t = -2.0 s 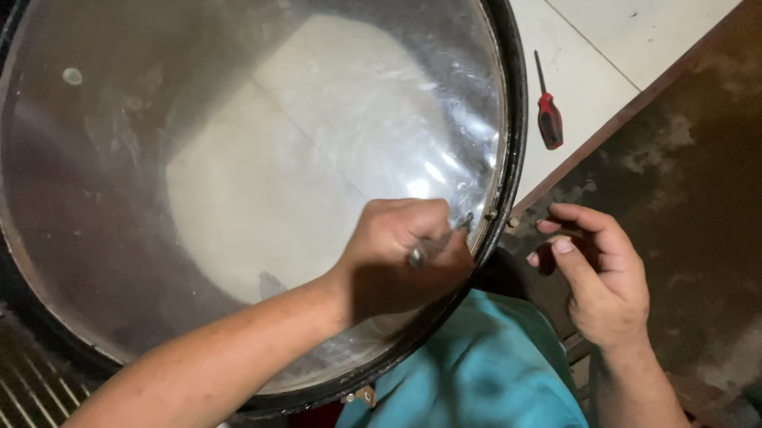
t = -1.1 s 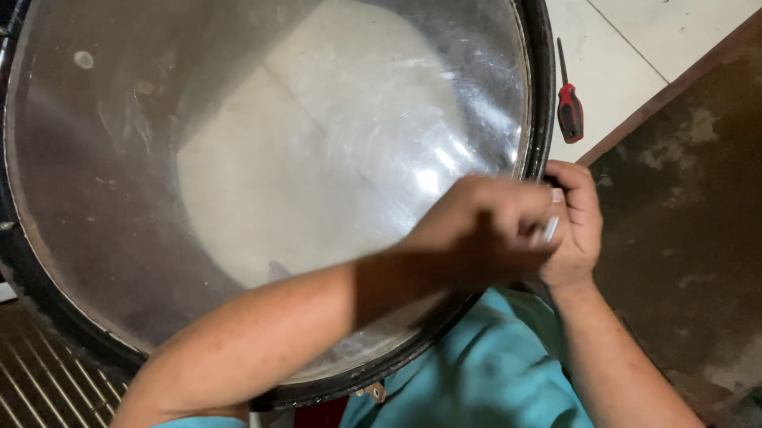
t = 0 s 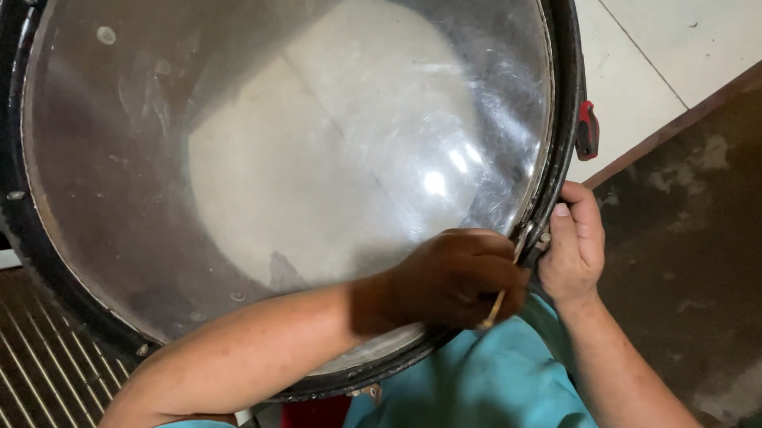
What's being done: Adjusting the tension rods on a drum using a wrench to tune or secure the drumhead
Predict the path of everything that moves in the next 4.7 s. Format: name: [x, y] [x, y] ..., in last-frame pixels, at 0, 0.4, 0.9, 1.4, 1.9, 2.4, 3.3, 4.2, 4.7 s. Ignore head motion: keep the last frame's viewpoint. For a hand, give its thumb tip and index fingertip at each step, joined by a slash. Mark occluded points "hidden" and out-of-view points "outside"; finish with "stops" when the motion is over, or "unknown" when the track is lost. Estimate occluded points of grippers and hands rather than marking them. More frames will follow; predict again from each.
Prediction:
silver metal wrench: [505, 283] [562, 158] [498, 276] [567, 210] [476, 246] [539, 225] [521, 276] [515, 267] [533, 144]
left hand: [525, 297]/[503, 303] [583, 172]/[554, 181] [524, 275]/[485, 298] [577, 219]/[536, 228] [518, 238]/[495, 245] [553, 239]/[525, 241] [528, 283]/[525, 288] [541, 274]/[517, 292] [551, 169]/[512, 182]

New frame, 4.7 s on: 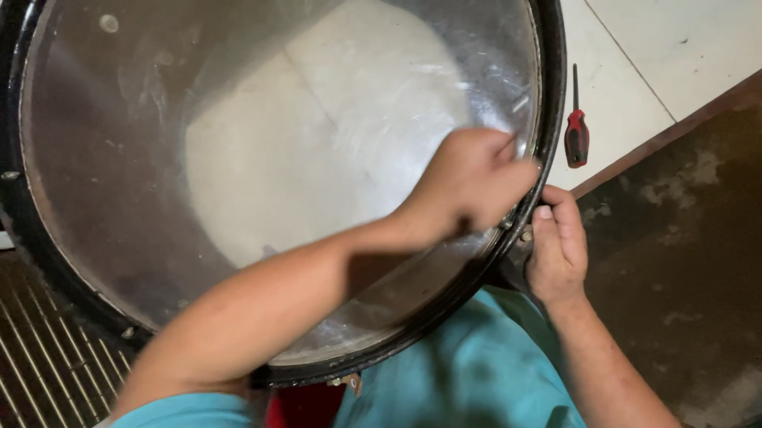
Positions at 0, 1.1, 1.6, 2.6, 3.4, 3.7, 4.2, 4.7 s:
silver metal wrench: [516, 149] [470, 251] [556, 149] [537, 136] [524, 197] [519, 221] [562, 205] [512, 225]
left hand: [532, 173]/[495, 185] [506, 239]/[489, 242] [567, 170]/[536, 180] [558, 152]/[532, 163] [476, 323]/[487, 309] [365, 360]/[346, 368] [315, 358]/[286, 375] [316, 357]/[290, 379]
right hand: [544, 210]/[529, 195] [541, 214]/[525, 199] [545, 212]/[531, 193] [545, 212]/[524, 200] [543, 315]/[474, 251] [570, 217]/[533, 205] [610, 213]/[570, 194] [544, 219]/[550, 220]

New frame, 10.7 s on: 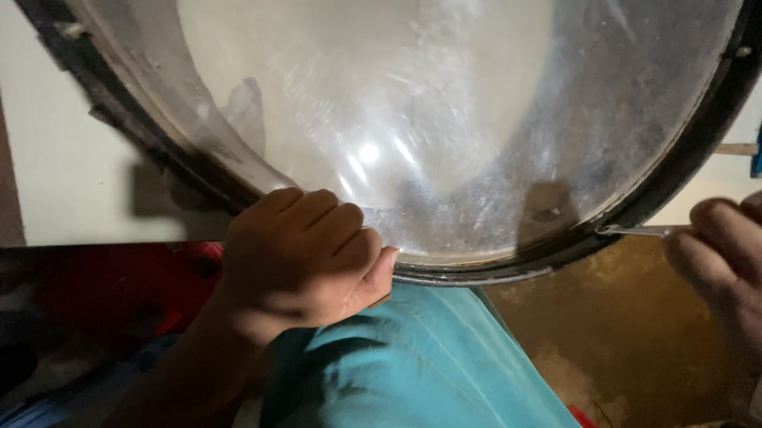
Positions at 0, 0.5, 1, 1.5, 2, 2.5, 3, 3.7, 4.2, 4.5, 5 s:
silver metal wrench: [652, 231] [655, 226] [657, 223] [599, 234] [650, 195] [665, 216] hidden hidden [644, 205] [687, 211] [638, 221]
left hand: [385, 239]/[339, 262] [384, 240]/[341, 262] [528, 299]/[528, 294] [561, 257]/[552, 254] [547, 257]/[553, 267] [546, 257]/[554, 261] [564, 254]/[549, 253] [557, 259]/[551, 265] [555, 262]/[558, 268] [555, 258]/[558, 257] [555, 259]/[552, 267]

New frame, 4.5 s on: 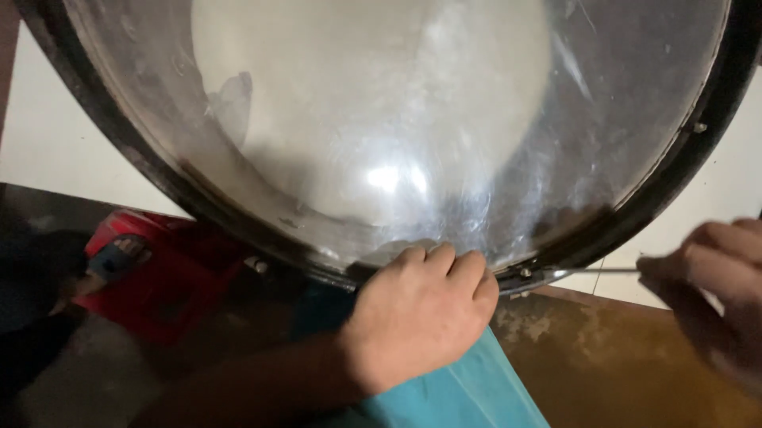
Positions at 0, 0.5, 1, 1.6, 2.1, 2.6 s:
silver metal wrench: [613, 271] [558, 270] [578, 271] [589, 270] [585, 273] [581, 275]
left hand: [467, 289]/[471, 290] [468, 291]/[464, 299] [461, 285]/[465, 292] [464, 288]/[470, 286] [472, 296]/[483, 282] [451, 284]/[463, 293]
right hand: [638, 265]/[642, 272] [589, 277]/[585, 278] [601, 275]/[609, 286] [620, 267]/[632, 283] [510, 325]/[519, 319] [610, 280]/[621, 298]

